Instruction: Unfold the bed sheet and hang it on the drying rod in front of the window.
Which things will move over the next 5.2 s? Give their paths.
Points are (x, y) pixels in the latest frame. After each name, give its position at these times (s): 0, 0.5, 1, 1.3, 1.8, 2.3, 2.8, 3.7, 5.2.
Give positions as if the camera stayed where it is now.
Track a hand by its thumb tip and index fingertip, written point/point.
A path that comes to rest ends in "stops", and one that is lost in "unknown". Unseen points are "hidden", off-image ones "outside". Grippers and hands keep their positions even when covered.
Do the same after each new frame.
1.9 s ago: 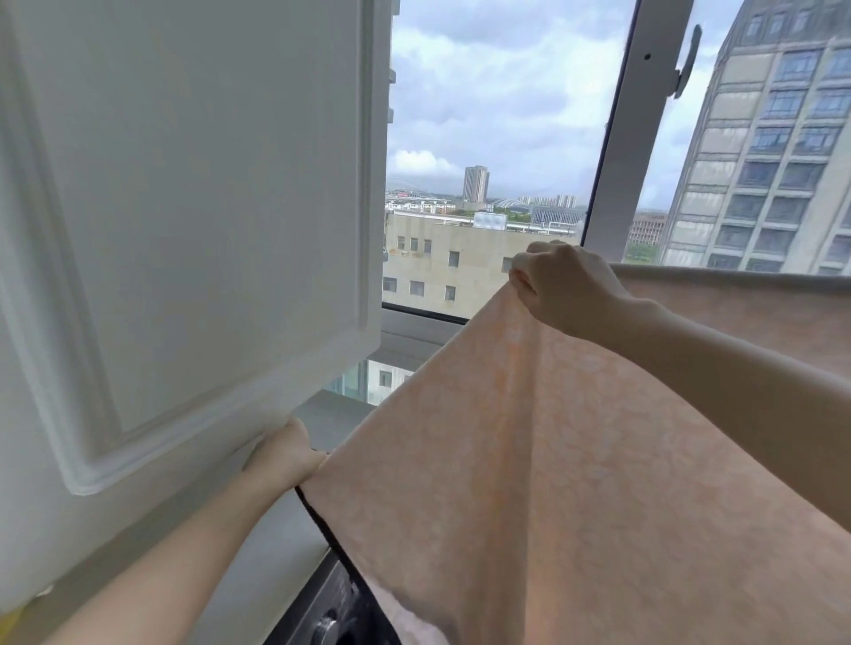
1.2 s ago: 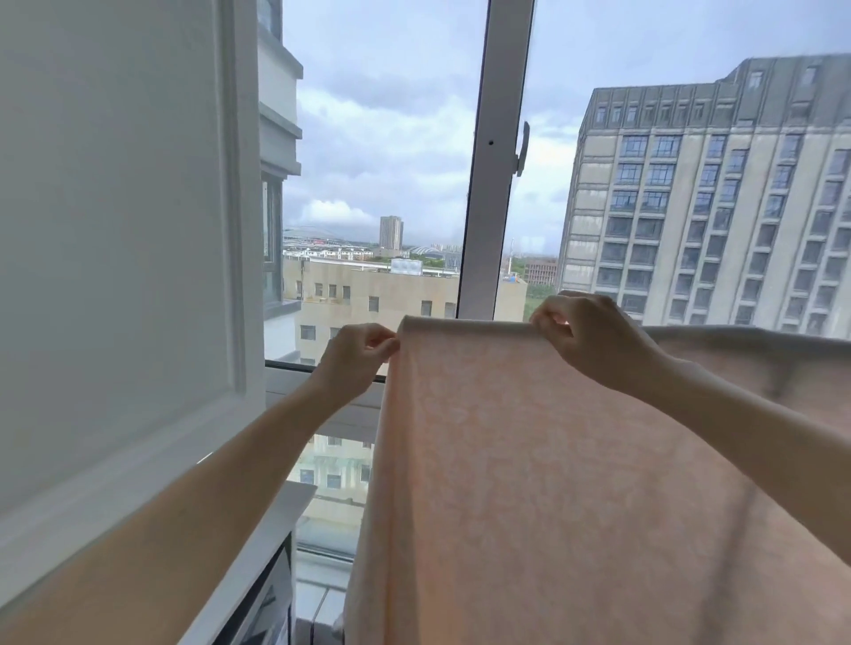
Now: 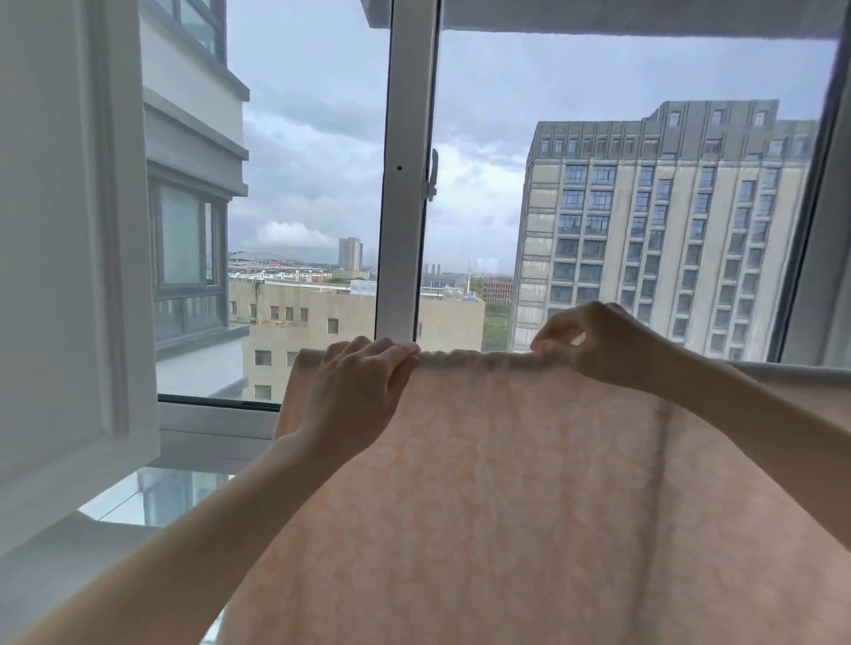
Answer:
peach patterned bed sheet: (565, 499) (612, 500) (640, 486) (643, 480) (649, 494) (680, 497) (687, 492) (789, 496) (850, 500)
left hand: (413, 356)/(414, 353) (464, 361)/(452, 352) (574, 371)/(553, 347) (581, 376)/(551, 353) (580, 398)/(560, 342) (665, 399)/(634, 348) (682, 420)/(649, 354) (770, 403)/(729, 363) (844, 420)/(805, 371)
right hand: (537, 345)/(534, 351) (592, 330)/(591, 337) (601, 331)/(597, 337) (626, 331)/(624, 342) (661, 339)/(664, 340) (702, 334)/(699, 334) (749, 365)/(740, 359) (775, 352)/(766, 356) outside

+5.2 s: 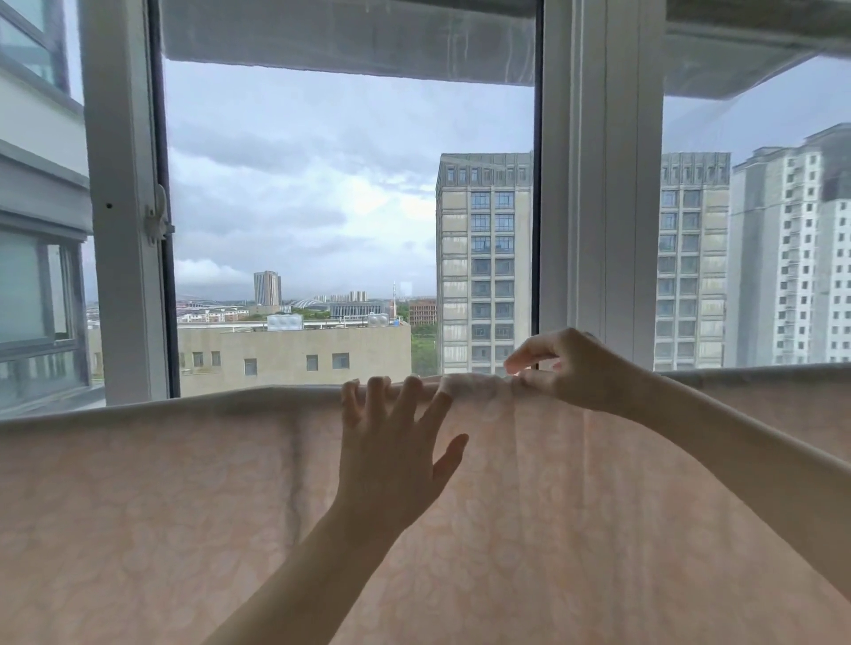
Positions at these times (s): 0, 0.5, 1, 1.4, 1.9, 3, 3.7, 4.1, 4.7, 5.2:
peach patterned bed sheet: (459, 512) (470, 511) (532, 515) (547, 515) (560, 506) (620, 512) (695, 512) (714, 507) (710, 503) (759, 507)
left hand: (457, 433)/(433, 388) (460, 429)/(444, 377) (536, 425)/(511, 379) (534, 425)/(512, 383) (543, 418)/(524, 375) (621, 418)/(595, 371) (695, 415)/(653, 374) (697, 417)/(666, 372) (695, 416)/(672, 364) (765, 423)/(723, 369)
right hand: (514, 374)/(503, 365) (563, 362)/(556, 362) (554, 366)/(547, 363) (602, 373)/(589, 365) (633, 349)/(627, 356) (664, 365)/(654, 359) (723, 362)/(713, 365) (745, 357)/(723, 364) (775, 353)/(763, 353) (799, 350)/(788, 352)

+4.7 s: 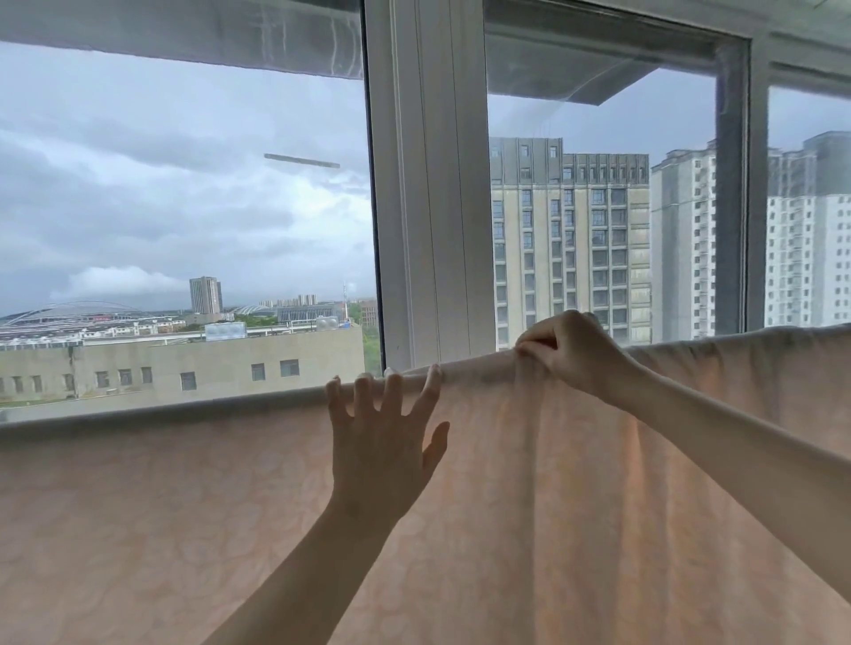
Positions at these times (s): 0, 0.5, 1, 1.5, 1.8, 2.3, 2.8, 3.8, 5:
peach patterned bed sheet: (445, 505) (496, 503) (516, 507) (524, 488) (547, 485) (578, 488) (577, 489) (649, 482) (685, 478)
left hand: (437, 417)/(422, 366) (501, 419)/(475, 367) (513, 410)/(494, 361) (508, 405)/(495, 359) (537, 399)/(509, 361) (583, 395)/(552, 362) (574, 401)/(546, 362) (664, 395)/(629, 348) (699, 400)/(652, 348)
right hand: (520, 348)/(513, 349) (546, 344)/(540, 346) (556, 346)/(544, 338) (586, 336)/(576, 332) (616, 339)/(606, 335) (610, 346)/(599, 341) (619, 352)/(609, 345) (674, 343)/(665, 339) (745, 332)/(730, 328)

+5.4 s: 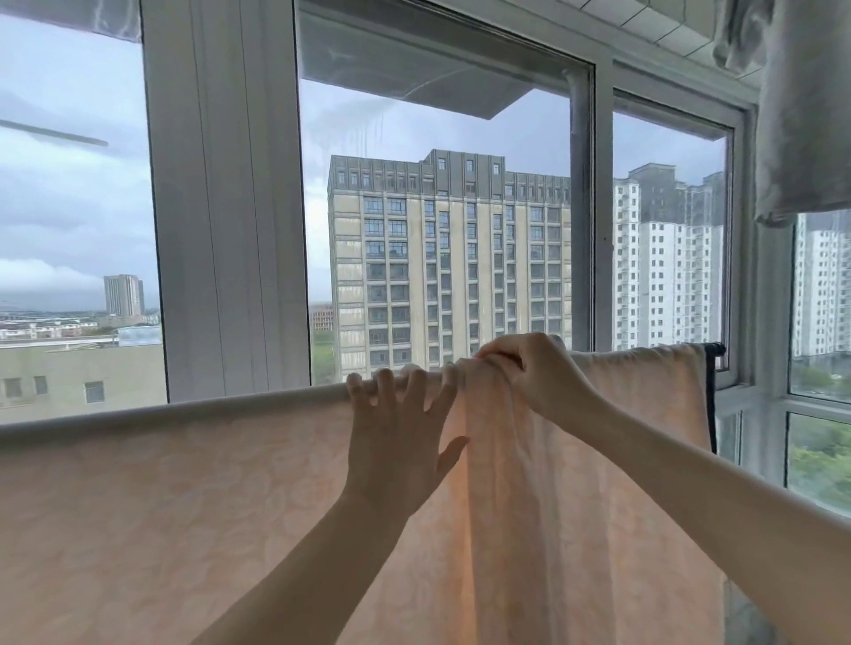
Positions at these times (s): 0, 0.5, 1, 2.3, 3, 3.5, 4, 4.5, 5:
peach patterned bed sheet: (419, 532) (430, 520) (427, 512) (418, 472) (505, 499) (504, 489) (508, 489) (462, 463) (498, 445)
left hand: (460, 437)/(436, 370) (466, 427)/(436, 368) (463, 420)/(434, 365) (542, 407)/(496, 373) (536, 409)/(502, 362) (539, 403)/(500, 361) (533, 405)/(494, 362) (571, 394)/(537, 359) (593, 397)/(571, 361)
right hand: (488, 356)/(474, 361) (483, 380)/(481, 359) (574, 343)/(550, 342) (556, 362)/(544, 349) (560, 341)/(550, 344) (594, 346)/(584, 341) (613, 336)/(606, 336) (615, 342)/(606, 342) (630, 348)/(607, 341)

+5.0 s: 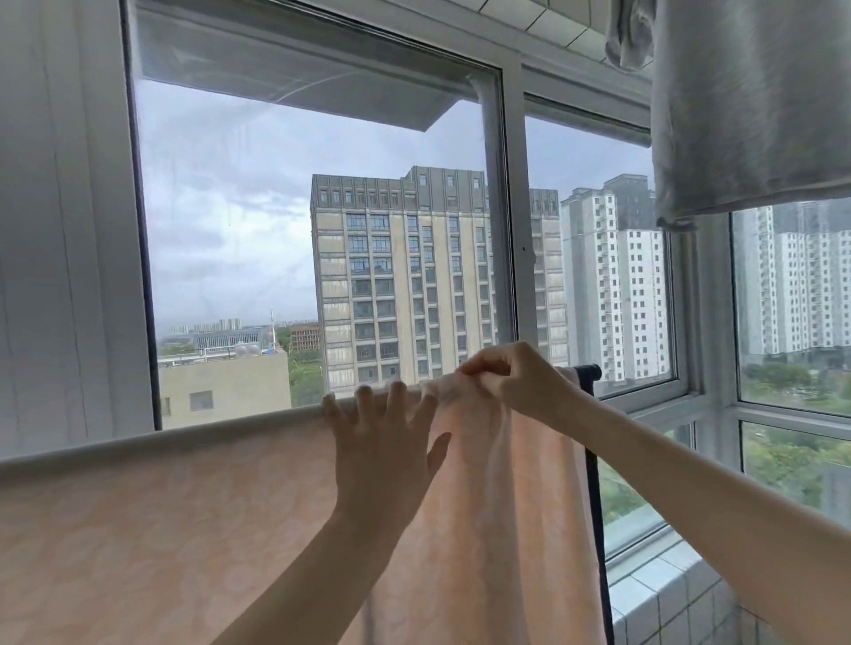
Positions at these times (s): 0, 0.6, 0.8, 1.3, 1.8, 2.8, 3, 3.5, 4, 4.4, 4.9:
peach patterned bed sheet: (306, 512) (401, 537) (400, 543) (399, 539) (415, 548) (411, 494) (402, 489) (410, 492) (406, 485) (405, 476) (443, 472)
left hand: (438, 441)/(413, 398) (430, 439)/(408, 388) (436, 437)/(412, 388) (436, 434)/(411, 388) (455, 437)/(420, 394) (554, 415)/(522, 374) (533, 432)/(508, 390) (527, 429)/(501, 388) (518, 427)/(497, 383) (520, 413)/(498, 373) (551, 382)/(546, 379)
right hand: (482, 378)/(456, 371) (570, 337)/(576, 360) (524, 369)/(517, 361) (578, 343)/(571, 347) (521, 385)/(512, 372) (573, 366)/(556, 354) (578, 373)/(567, 368) (626, 357)/(610, 350) (591, 360)/(583, 374) (599, 367)/(591, 378) (587, 396)/(591, 397)

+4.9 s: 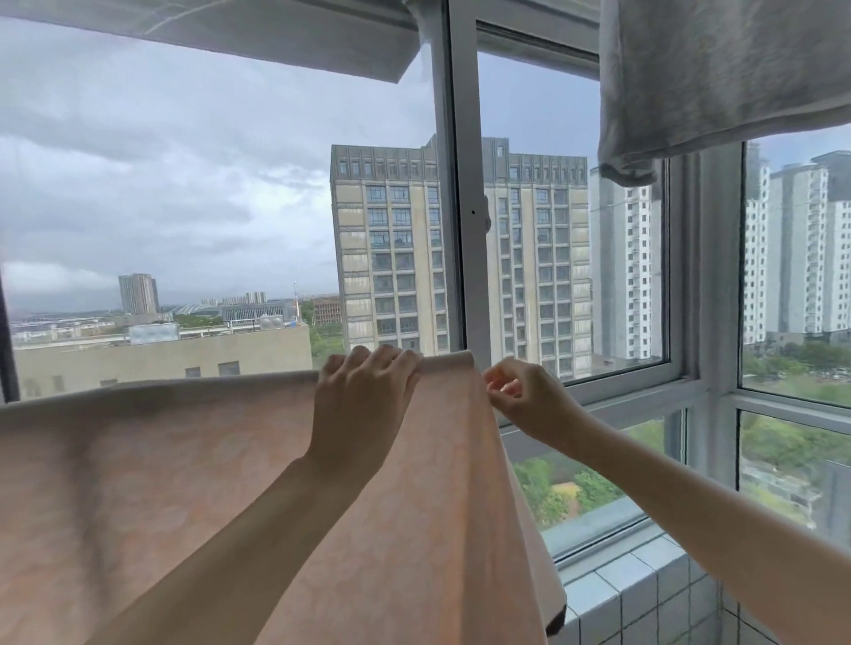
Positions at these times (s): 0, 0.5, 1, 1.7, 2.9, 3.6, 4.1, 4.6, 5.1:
peach patterned bed sheet: (253, 485) (386, 504) (337, 541) (319, 558) (231, 593) (185, 608) outside (92, 625) outside
left hand: (414, 374)/(409, 370) (403, 345)/(403, 349) (391, 344)/(394, 346) (343, 383)/(343, 357) (234, 413)/(238, 440) (191, 422)/(203, 450) (165, 419)/(182, 456) (64, 370)/(70, 430) (3, 422)/(11, 496)
right hand: (474, 390)/(483, 392) (516, 346)/(508, 356) (488, 368)/(480, 363) (444, 359)/(432, 344) (375, 385)/(379, 388) (363, 413)/(346, 413) (209, 425)/(141, 375) (247, 435)/(177, 406) (218, 442)/(149, 416)

